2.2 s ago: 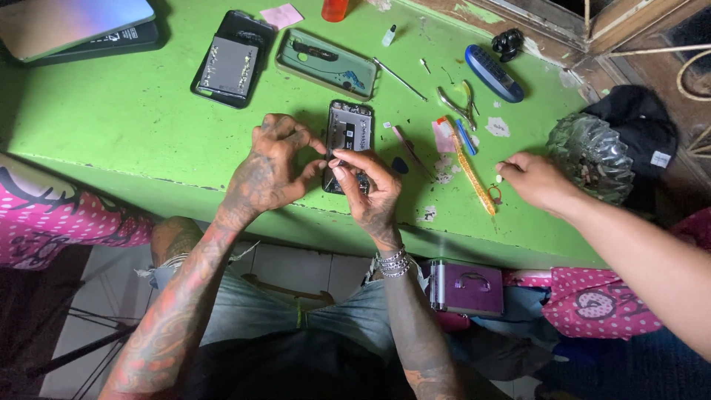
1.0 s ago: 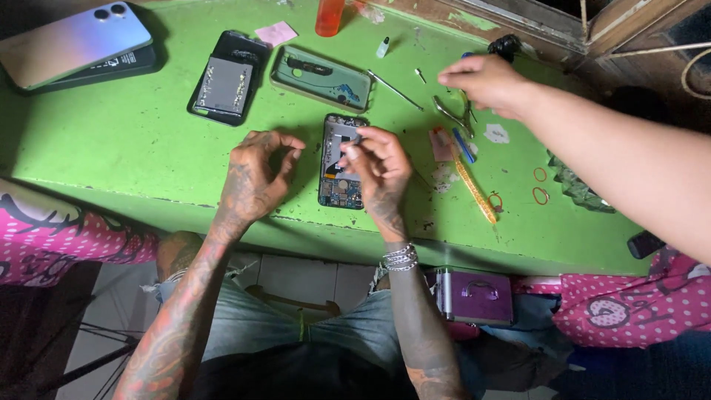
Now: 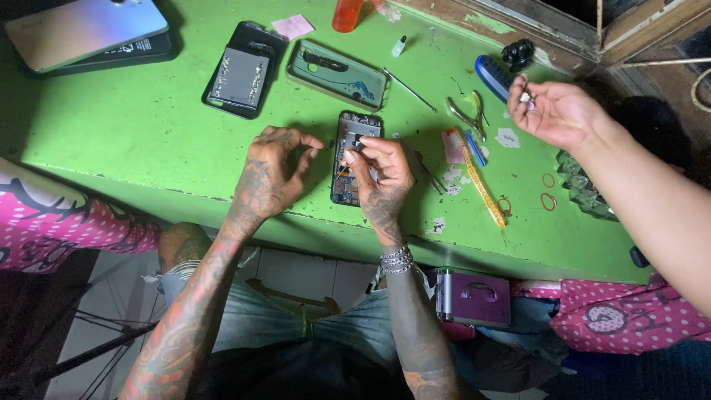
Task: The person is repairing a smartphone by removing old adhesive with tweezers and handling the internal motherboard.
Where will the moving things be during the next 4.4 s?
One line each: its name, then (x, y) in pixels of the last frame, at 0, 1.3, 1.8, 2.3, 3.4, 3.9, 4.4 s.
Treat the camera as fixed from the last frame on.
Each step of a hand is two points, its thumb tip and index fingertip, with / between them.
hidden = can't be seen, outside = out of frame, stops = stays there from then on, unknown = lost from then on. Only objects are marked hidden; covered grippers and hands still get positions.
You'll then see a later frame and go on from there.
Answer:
small black-handled screwdriver: (353, 151) (348, 161) (350, 158) (359, 161) (401, 142) hidden hidden
left hand: (315, 151)/(317, 147) (313, 153)/(319, 147) (334, 199)/(337, 160) (338, 210)/(343, 170) (336, 209)/(340, 174) stops
right hand: (349, 152)/(362, 136) (362, 152)/(360, 138) (362, 152)/(362, 137) (358, 149)/(368, 136) (403, 147)/(413, 127) (420, 134)/(420, 125) (422, 130)/(421, 126)

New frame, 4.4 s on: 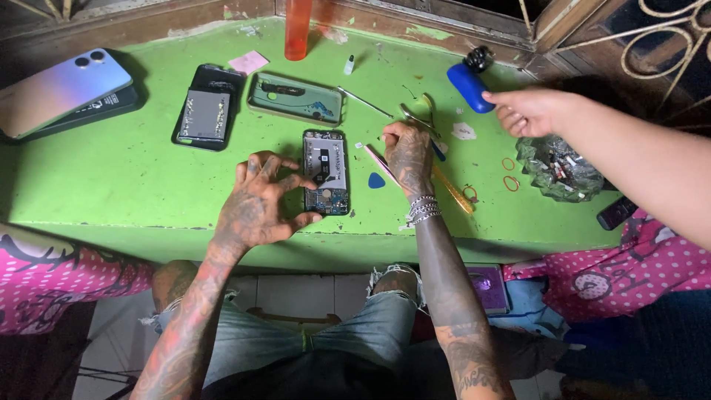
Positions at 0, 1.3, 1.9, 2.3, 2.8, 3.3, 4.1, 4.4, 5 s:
blue smartphone motherboard: (327, 200) (327, 200) (328, 200) (326, 199) (325, 201) (326, 200) (315, 183) (308, 178) (289, 164)
left hand: (312, 221)/(312, 192) (316, 221)/(311, 191) (318, 221)/(311, 191) (318, 223)/(311, 190) (317, 224)/(310, 190) (317, 223)/(310, 190) (296, 183)/(294, 178) (288, 180)/(289, 169) (270, 161)/(270, 155)
right hand: (385, 137)/(383, 134) (333, 217)/(334, 187) (332, 216)/(336, 186) (331, 214)/(336, 187) (333, 197)/(334, 190) (333, 186)/(336, 190) (328, 174)/(331, 181) (316, 170)/(317, 173) (339, 180)/(346, 171)

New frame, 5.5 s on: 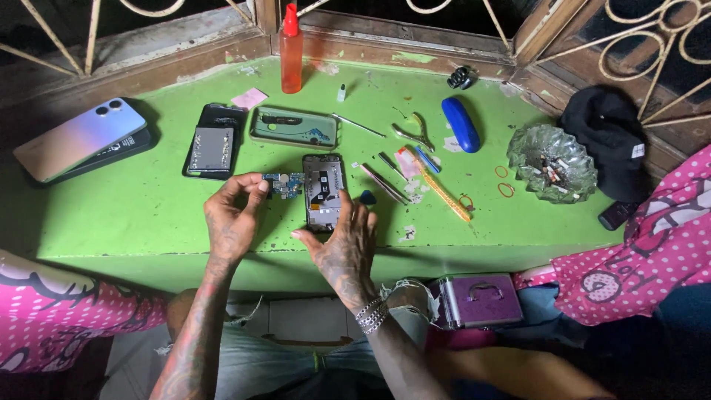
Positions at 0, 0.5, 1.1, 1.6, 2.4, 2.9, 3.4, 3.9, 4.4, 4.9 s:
blue smartphone motherboard: (283, 184) (278, 181) (264, 188) (272, 206) (282, 209) stops
opened smartphone chassis: (324, 192) (325, 194) (319, 199) (317, 199) (316, 200) (315, 201) (314, 201) (314, 199) (311, 197) (308, 194)
left hand: (266, 183)/(265, 177) (259, 178)/(258, 172) (247, 186)/(246, 179) (255, 198)/(257, 192) (263, 204)/(264, 197) stops
right hand: (293, 230)/(344, 188) (315, 229)/(345, 187) (337, 235)/(347, 185) (343, 228)/(352, 181) (361, 194)/(356, 188) (353, 199)/(354, 195) (355, 195)/(354, 195) (352, 199)/(352, 193) (350, 193)/(350, 191) (355, 194)/(340, 189)

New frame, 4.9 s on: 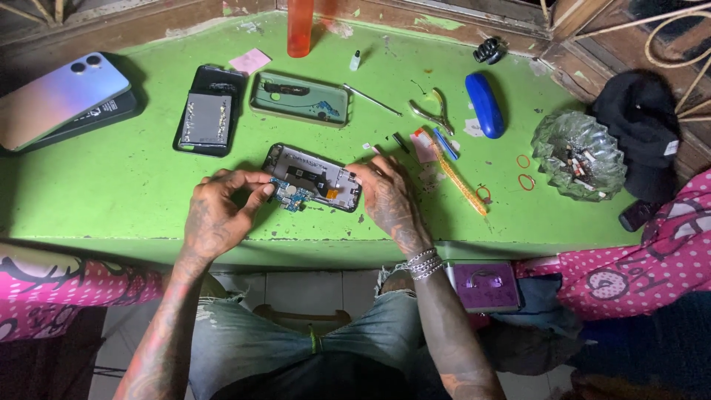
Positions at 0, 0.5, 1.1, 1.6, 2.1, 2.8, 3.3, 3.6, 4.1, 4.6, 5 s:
blue smartphone motherboard: (290, 194) (290, 194) (290, 194) (289, 193) (289, 193) (287, 171) (316, 158) (319, 166) (317, 172) (315, 183) (321, 188)
left hand: (268, 190)/(270, 181) (268, 190)/(269, 182) (267, 189)/(269, 181) (267, 189)/(269, 181) (267, 189)/(268, 182) (265, 168)/(267, 161) (299, 162)/(299, 153) (300, 174)/(299, 161) (311, 188)/(301, 174) (301, 178)/(294, 157) (325, 171)/(321, 137)
right hand: (365, 179)/(349, 173) (360, 182)/(349, 180) (354, 179)/(351, 176) (354, 176)/(351, 171) (353, 178)/(350, 172) (347, 178)/(349, 170) (346, 180)/(348, 173) (348, 178)/(349, 171) (350, 178)/(353, 170) (346, 178)/(347, 166) (327, 181)/(329, 164)

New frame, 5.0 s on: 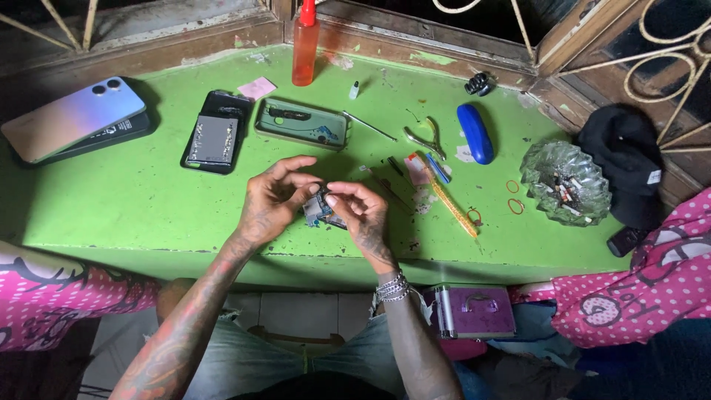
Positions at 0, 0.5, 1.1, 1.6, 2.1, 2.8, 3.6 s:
blue smartphone motherboard: (318, 206) (320, 204) (324, 202) (329, 196) (331, 190) (305, 177) (313, 188)
left hand: (323, 190)/(320, 158) (327, 186)/(327, 157) (333, 189)/(333, 161) (329, 191)/(327, 161) (324, 200)/(331, 179) (307, 183)/(299, 155) (319, 194)/(309, 177)
right hand: (324, 199)/(327, 183) (326, 199)/(333, 180) (331, 198)/(342, 183) (337, 195)/(349, 184) (341, 192)/(351, 179) (340, 191)/(344, 180) (335, 192)/(345, 171)

